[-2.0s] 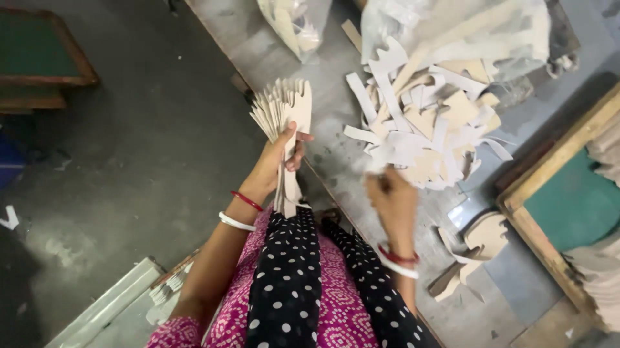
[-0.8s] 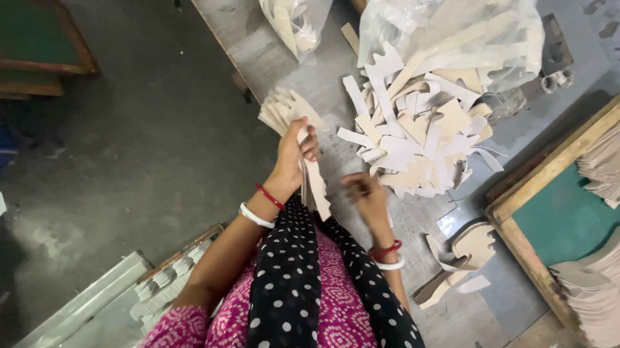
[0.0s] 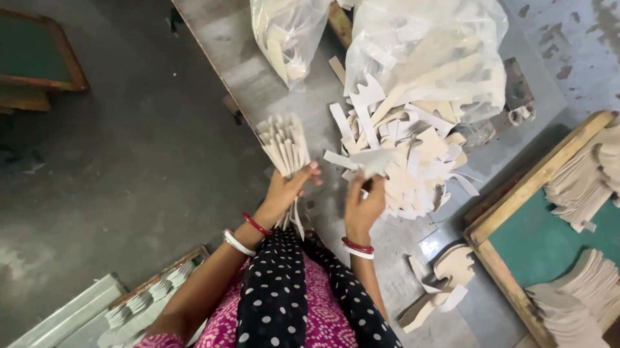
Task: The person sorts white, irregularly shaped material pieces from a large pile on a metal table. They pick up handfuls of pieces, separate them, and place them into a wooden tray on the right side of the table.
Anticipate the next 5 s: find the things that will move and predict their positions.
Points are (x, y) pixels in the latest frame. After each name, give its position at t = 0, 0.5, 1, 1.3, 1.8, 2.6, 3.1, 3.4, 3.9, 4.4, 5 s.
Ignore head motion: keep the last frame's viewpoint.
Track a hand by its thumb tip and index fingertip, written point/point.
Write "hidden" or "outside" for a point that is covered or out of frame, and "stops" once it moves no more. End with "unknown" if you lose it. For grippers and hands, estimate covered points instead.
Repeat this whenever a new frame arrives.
fanned bundle of beige cut pieces: (288, 162) (286, 146) (287, 151) (336, 171) (500, 266) (462, 265) (464, 261) stops
small stack of beige cut pieces: (444, 280) (444, 280) (444, 280) (444, 280) (444, 280) (444, 280) (444, 280) (444, 280) (444, 280) (452, 302) (456, 302)
white notched cut piece: (373, 162) (304, 151) (309, 157) hidden hidden hidden hidden hidden hidden hidden hidden
beige long-tailed cut piece: hidden (399, 186) (396, 178) (414, 189) (478, 313) (469, 317) (480, 315) (482, 313) (477, 310) stops
left hand: (311, 166)/(313, 170) (298, 137)/(312, 147) (318, 159)/(315, 160) (358, 184)/(360, 185) (488, 280)/(488, 271) (462, 271)/(466, 266) stops
right hand: (359, 175)/(363, 178) (317, 210)/(319, 184) (378, 183)/(379, 193) (404, 197)/(402, 203) (483, 299)/(479, 290) (472, 299)/(468, 289) (465, 303)/(461, 300) (459, 307)/(452, 302) (448, 311)/(442, 310) (449, 310)/(452, 312) (463, 298)/(451, 300)

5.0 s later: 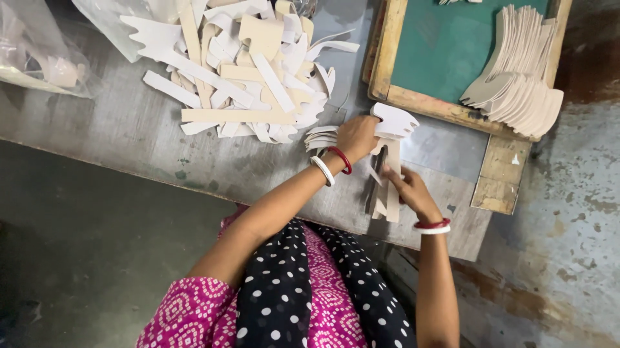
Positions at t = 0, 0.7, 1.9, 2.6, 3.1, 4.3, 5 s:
fanned bundle of beige cut pieces: (372, 128) (372, 127) (370, 121) (370, 121) (371, 122) (196, 138) (400, 123)
small stack of beige cut pieces: (387, 174) (385, 171) (385, 157) (374, 155) stops
cream and white long-tailed cut piece: (250, 117) (250, 117) (250, 117) (250, 117) (250, 117) (313, 144) (409, 144)
left hand: (377, 136)/(378, 127) (375, 132)/(379, 120) (375, 129)/(376, 119) (378, 130)/(379, 118) (380, 133)/(380, 120) (231, 148)/(237, 145) (405, 139)/(398, 129)
right hand: (389, 166)/(386, 173) (381, 206)/(372, 226) (378, 180)/(384, 178) (385, 152)/(406, 132) (356, 177)/(383, 159) (303, 146)/(320, 136) (396, 162)/(407, 141)

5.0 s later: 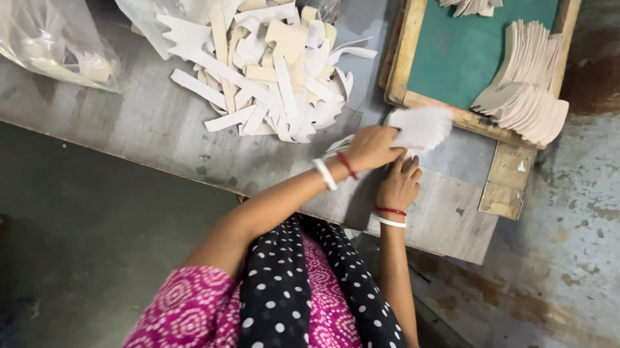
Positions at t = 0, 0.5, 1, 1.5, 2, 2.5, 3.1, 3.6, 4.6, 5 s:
fanned bundle of beige cut pieces: (399, 133) (389, 138) (170, 162) (171, 162) (155, 159) (155, 162) (171, 163) (158, 183) (271, 109) (424, 127)
white notched cut piece: hidden (277, 100) (250, 96) (186, 165) (161, 148) hidden hidden hidden hidden hidden
beige long-tailed cut piece: hidden hidden hidden hidden hidden (227, 102) (258, 81) (261, 72) (344, 144) (415, 174)
left hand: (404, 150)/(397, 139) (396, 149)/(386, 137) (188, 150)/(204, 145) (182, 148)/(200, 150) (154, 137)/(168, 146) (164, 148)/(179, 154) (175, 150)/(191, 161) (178, 169)/(191, 177) (314, 135)/(306, 129) (420, 146)/(412, 141)
right hand: (394, 172)/(405, 151) (399, 215)/(406, 197) (247, 96)/(257, 83) (210, 179)/(200, 171) (225, 154)/(224, 145) (253, 115)/(257, 110) (245, 92)/(268, 93) (252, 80)/(262, 80) (353, 161)/(355, 144) (414, 160)/(416, 148)

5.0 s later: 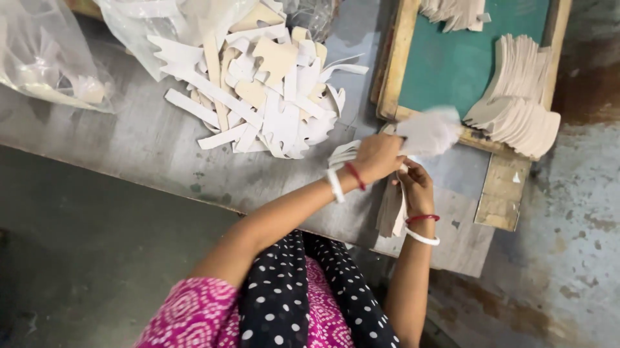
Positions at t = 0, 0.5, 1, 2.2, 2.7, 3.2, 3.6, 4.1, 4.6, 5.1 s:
fanned bundle of beige cut pieces: (407, 138) (385, 137) (200, 144) (347, 117) (412, 151) (402, 136) (402, 148) (217, 138) (146, 156) (221, 157)
beige long-tailed cut piece: hidden hidden (266, 74) (397, 154) (408, 183) (404, 184) (407, 190) hidden hidden hidden
beige long-tailed cut piece: hidden hidden hidden hidden hidden hidden hidden hidden (292, 134) (236, 193)
left hand: (403, 157)/(396, 152) (395, 145)/(388, 139) (225, 141)/(233, 146) (370, 147)/(368, 137) (416, 162)/(415, 150) (407, 153)/(397, 153) (408, 160)/(401, 151) (233, 128)/(246, 133) (170, 148)/(185, 151) (242, 209)/(255, 171)
right hand: (400, 170)/(401, 159) (393, 219)/(395, 217) (285, 91)/(280, 58) (405, 165)/(398, 165) (412, 168)/(412, 162) (404, 165)/(412, 166) (404, 232)/(412, 240) (280, 137)/(270, 117) (296, 123)/(294, 117) (229, 180)/(221, 172)

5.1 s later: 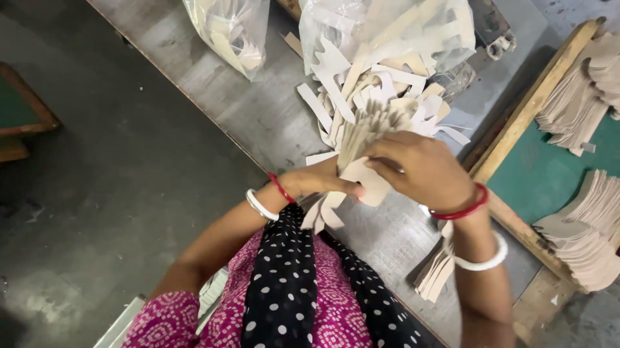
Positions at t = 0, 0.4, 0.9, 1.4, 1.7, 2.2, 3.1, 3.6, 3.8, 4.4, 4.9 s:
fanned bundle of beige cut pieces: (360, 150) (293, 147) (294, 140) (287, 140) (292, 142) (326, 155) (463, 218) (336, 133) (310, 142) (326, 139) (335, 144)
beige long-tailed cut piece: (360, 184) (299, 151) hidden hidden hidden hidden hidden hidden hidden hidden hidden
cream and white long-tailed cut piece: hidden (418, 117) (463, 90) (380, 173) (372, 171) (371, 186) (456, 254) hidden hidden hidden hidden
white notched cut piece: hidden hidden hidden hidden hidden hidden hidden (400, 115) (385, 117) (373, 144) (354, 141)
left hand: (361, 199)/(375, 175) (315, 151)/(310, 162) (319, 148)/(319, 146) (310, 137)/(316, 146) (315, 142)/(320, 152) (357, 168)/(353, 170) (471, 232)/(470, 225) (360, 133)/(366, 135) (327, 139)/(327, 143) (354, 152)/(352, 152) (362, 158)/(362, 150)
right hand: (369, 170)/(364, 161) (397, 117)/(421, 110) (509, 83)/(512, 74) (390, 178)/(407, 160) (383, 180)/(383, 157) (371, 202)/(387, 178) (440, 306)/(438, 311) (380, 128)/(395, 118) (374, 123)/(384, 118) (357, 172)/(361, 163) (365, 169)/(369, 145)

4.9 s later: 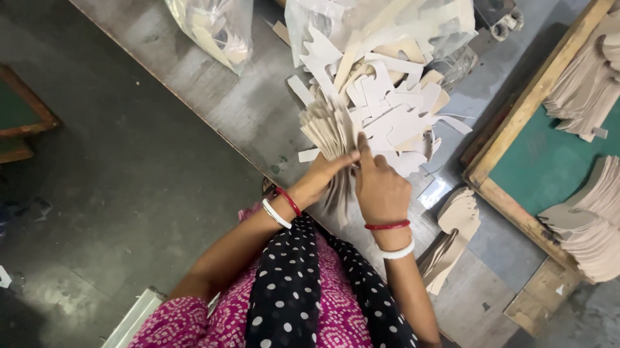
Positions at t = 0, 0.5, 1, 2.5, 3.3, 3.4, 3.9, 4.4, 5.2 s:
fanned bundle of beige cut pieces: (331, 143) (274, 110) (280, 125) (273, 130) (247, 134) (256, 128) (327, 141) (342, 147) (346, 155)
small stack of beige cut pieces: (451, 235) (451, 235) (451, 235) (451, 235) (451, 235) (451, 235) (451, 235) (451, 235) (460, 251)
white notched cut piece: (351, 140) (285, 103) hidden hidden hidden hidden hidden hidden hidden
beige long-tailed cut piece: hidden hidden (400, 129) (414, 217) (414, 217) (414, 217) hidden hidden hidden
beige long-tailed cut piece: hidden hidden hidden hidden (388, 105) (433, 166) (411, 216) (420, 218) (413, 222)
left hand: (358, 158)/(359, 150) (289, 98)/(293, 109) (312, 128)/(308, 131) (303, 130)/(307, 131) (265, 127)/(266, 135) (275, 123)/(275, 132) (346, 144)/(343, 151) (362, 152)/(358, 159) (365, 161)/(362, 166)
right hand: (361, 170)/(366, 145) (351, 171)/(353, 174) (383, 144)/(399, 146) (301, 175)/(300, 150) (402, 135)/(404, 129) (441, 197)/(438, 194) (416, 232)/(422, 236) (422, 236)/(435, 236) (473, 241)/(477, 244)

